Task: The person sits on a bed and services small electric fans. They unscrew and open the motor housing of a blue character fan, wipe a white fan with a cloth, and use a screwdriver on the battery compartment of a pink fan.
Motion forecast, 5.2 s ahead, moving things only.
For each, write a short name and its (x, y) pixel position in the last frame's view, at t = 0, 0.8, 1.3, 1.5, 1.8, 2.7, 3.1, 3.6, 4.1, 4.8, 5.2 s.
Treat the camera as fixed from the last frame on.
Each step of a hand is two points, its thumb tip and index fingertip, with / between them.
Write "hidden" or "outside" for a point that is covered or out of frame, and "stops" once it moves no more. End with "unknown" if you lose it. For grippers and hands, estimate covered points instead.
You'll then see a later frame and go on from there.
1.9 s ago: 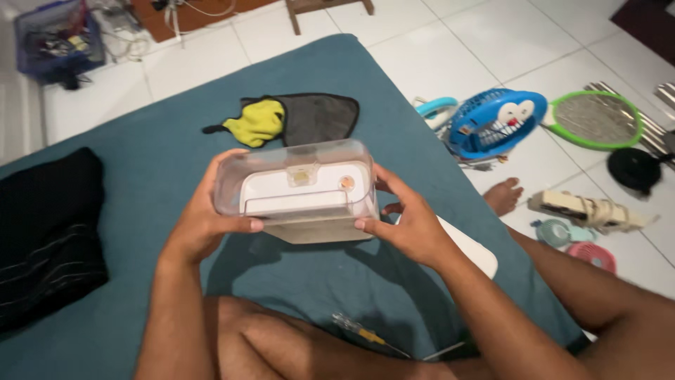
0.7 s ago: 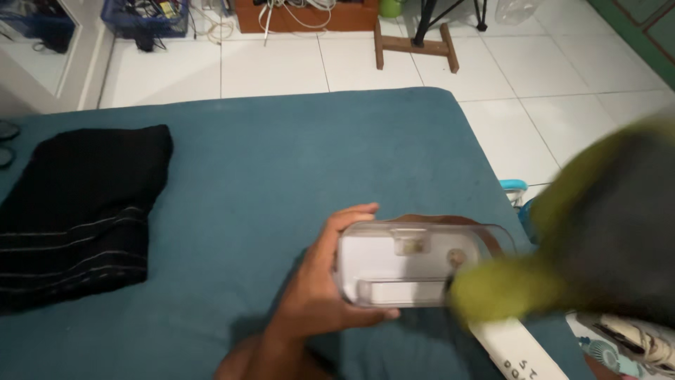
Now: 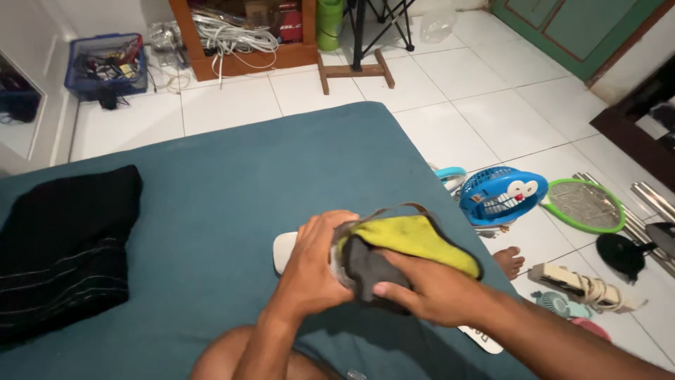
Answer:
white box fan with clear tank: (335, 251) (364, 264) (368, 263) (365, 261) (360, 262) (366, 237) (395, 234) (330, 219) (314, 209) (311, 211) (300, 230)
yellow and grey cloth: (406, 253) (477, 254) (467, 292) (567, 262) (462, 259) (413, 270) (374, 258) (463, 239) (324, 245) (317, 250) (345, 264)
left hand: (365, 275)/(353, 218) (386, 306)/(383, 240) (400, 327)/(399, 267) (378, 309)/(365, 247) (382, 307)/(371, 251) (374, 257)/(356, 192) (362, 299)/(334, 223) (321, 236)/(288, 185) (261, 213)/(232, 205) (267, 223)/(234, 215) (258, 221)/(231, 210)
right hand: (381, 294)/(374, 257) (431, 268)/(442, 263) (474, 297)/(447, 282) (627, 262)/(603, 236) (492, 278)/(488, 263) (422, 310)/(417, 290) (345, 257)/(352, 240) (466, 201)/(445, 201) (297, 283)/(292, 269) (295, 256)/(304, 248) (352, 252)/(346, 235)

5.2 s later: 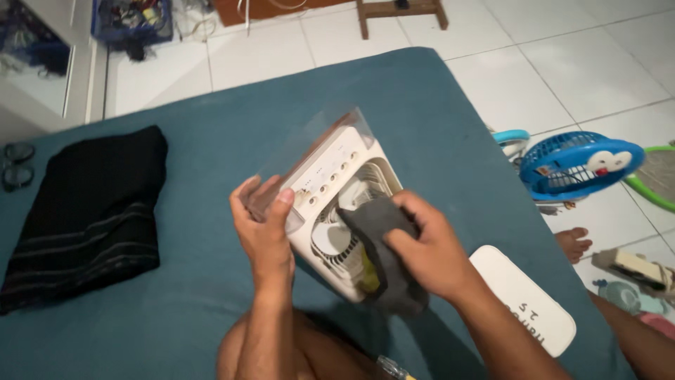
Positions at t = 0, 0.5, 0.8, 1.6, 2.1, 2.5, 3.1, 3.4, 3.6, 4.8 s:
white box fan with clear tank: (332, 206) (349, 227) (360, 210) (322, 215) (329, 207) (350, 204) (371, 219) (371, 220) (373, 219) (383, 217)
yellow and grey cloth: (385, 255) (380, 275) (374, 267) (421, 237) (454, 371) (454, 371) (454, 371) (454, 371) (443, 363) (475, 344)
white lid with handwriting: (524, 300) (524, 300) (524, 300) (524, 300) (524, 300) (509, 291) (506, 296) (506, 301) (483, 327) (483, 327)
left hand: (286, 194)/(258, 179) (307, 188)/(291, 172) (303, 186)/(288, 178) (266, 181)/(258, 169) (284, 181)/(241, 155) (306, 174)/(290, 165) (331, 205)/(300, 170) (330, 199)/(296, 173) (372, 229)/(369, 202) (392, 236)/(386, 210)
right hand: (391, 234)/(385, 213) (377, 223)/(384, 214) (318, 238)/(312, 225) (480, 194)/(478, 198) (500, 318)/(507, 297) (490, 307)/(517, 269) (497, 297)/(515, 268) (501, 314)/(504, 297) (464, 375)/(462, 342) (423, 368)/(427, 354)

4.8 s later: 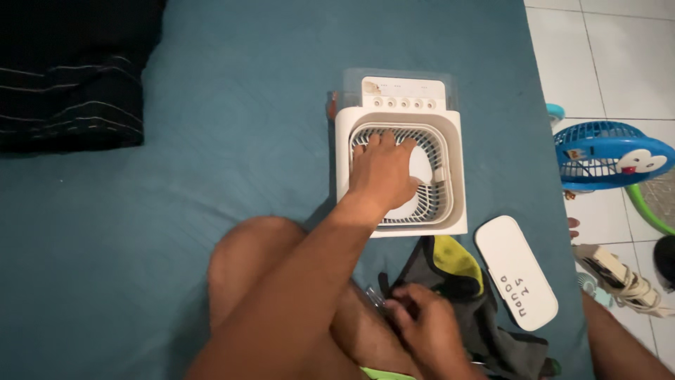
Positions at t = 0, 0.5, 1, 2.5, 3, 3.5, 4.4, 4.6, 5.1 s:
white box fan with clear tank: (401, 158) (403, 159) (401, 159) (409, 162) (410, 162) (411, 164) (408, 172) (407, 173) (422, 192)
yellow and grey cloth: (464, 301) (456, 285) (485, 245) (493, 263) (477, 210) (482, 203) (596, 253) (557, 231) (470, 263)
left hand: (407, 180)/(409, 151) (412, 168)/(404, 133) (432, 208)/(421, 154) (427, 234)/(429, 149) (406, 194)/(423, 154) (410, 207)/(424, 167) (400, 204)/(425, 151) (373, 152)/(342, 112) (373, 173)/(369, 140)
right hand: (397, 310)/(402, 298) (443, 278)/(444, 269) (473, 185)/(476, 177) (525, 283)/(525, 259) (459, 213)/(457, 193) (435, 230)/(441, 217) (662, 254)/(638, 239) (571, 234)/(570, 215) (369, 256)/(374, 248)

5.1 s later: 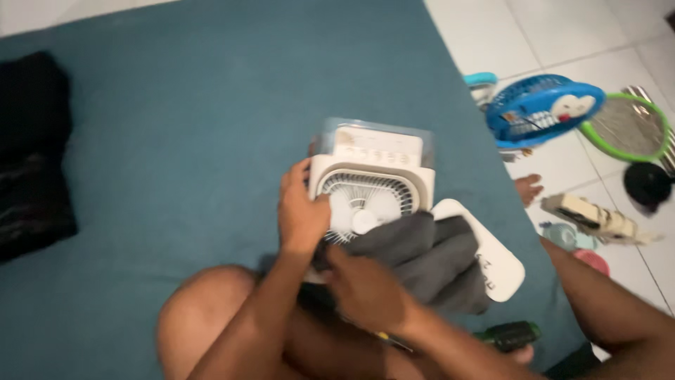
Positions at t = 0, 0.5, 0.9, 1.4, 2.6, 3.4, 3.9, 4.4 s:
white box fan with clear tank: (371, 195) (371, 203) (370, 203) (362, 205) (362, 190) (368, 132) (336, 172) (348, 183)
yellow and grey cloth: (417, 259) (425, 234) (424, 234) (450, 266) (460, 274) stops
white lid with handwriting: (487, 253) (487, 253) (487, 253) (487, 253) (487, 253) (466, 246) (454, 140) (351, 144)
left hand: (322, 190)/(310, 160) (320, 189)/(310, 163) (323, 185)/(313, 162) (328, 175)/(308, 161) (320, 192)/(307, 158) (346, 176)/(296, 110) (345, 203)/(261, 108) (350, 195)/(268, 113)
right hand: (334, 274)/(339, 263) (373, 223)/(372, 203) (395, 224)/(392, 219) (493, 253)/(479, 240) (413, 237)/(407, 206) (460, 238)/(453, 239) (468, 110)/(427, 72) (365, 103)/(342, 88)

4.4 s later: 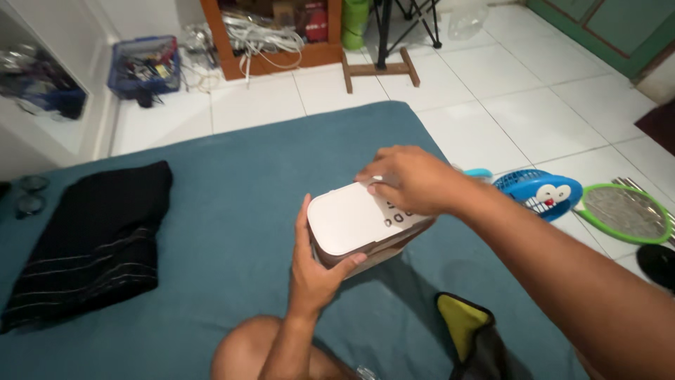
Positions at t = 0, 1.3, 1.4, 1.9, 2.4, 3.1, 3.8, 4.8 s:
white box fan with clear tank: (364, 248) (571, 245) (557, 246) (544, 251) (543, 247) (556, 235) stops
white lid with handwriting: (364, 214) (630, 215) (613, 215) (588, 221) (583, 215) (597, 214) stops
small pink fan: (624, 350) (624, 350) (624, 350) (627, 349) (649, 338) (531, 249) (388, 239) (386, 243)
yellow screwdriver with clear handle: (366, 374) (366, 374) (366, 374) (366, 374) (366, 374) (366, 374) (366, 374) (384, 360)
left hand: (366, 256)/(308, 197) (572, 242)/(576, 183) (555, 244)/(554, 191) (545, 247)/(541, 199) (549, 245)/(535, 195) (477, 247)/(473, 213) (324, 236)/(409, 215) (322, 240)/(400, 210)
right hand: (375, 190)/(359, 180) (619, 245)/(649, 182) (639, 251)/outside (580, 343)/(640, 348) (642, 338)/(652, 333) (530, 255)/(539, 216) (455, 276)/(449, 269) outside

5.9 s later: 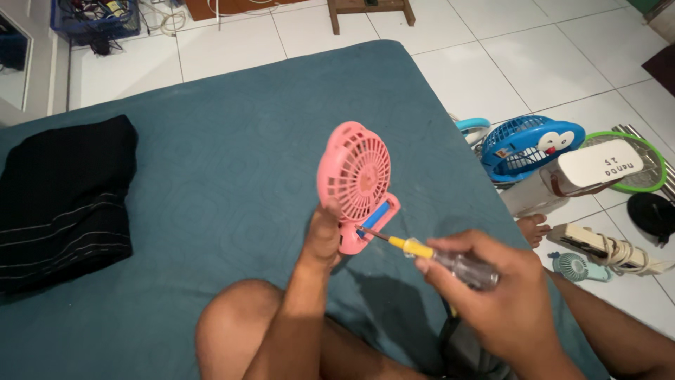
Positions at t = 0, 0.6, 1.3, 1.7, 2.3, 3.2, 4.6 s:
small pink fan: (356, 187) (369, 194) (374, 199) (378, 203) (360, 199) (359, 205) (357, 197)
yellow screwdriver with clear handle: (427, 253) (489, 213) (453, 193) (439, 197) (416, 202) (388, 191) (379, 158)
left hand: (329, 203)/(362, 175) (318, 209)/(375, 173) (376, 221)/(390, 188) (379, 218)/(381, 178) (366, 210)/(359, 157) (360, 212)/(357, 160) (364, 202)/(347, 153)
right hand: (427, 264)/(434, 248) (489, 233)/(491, 210) (464, 205)/(462, 194) (436, 212)/(437, 200) (415, 209)/(406, 203) (401, 202)/(387, 177) (390, 165)/(378, 124)

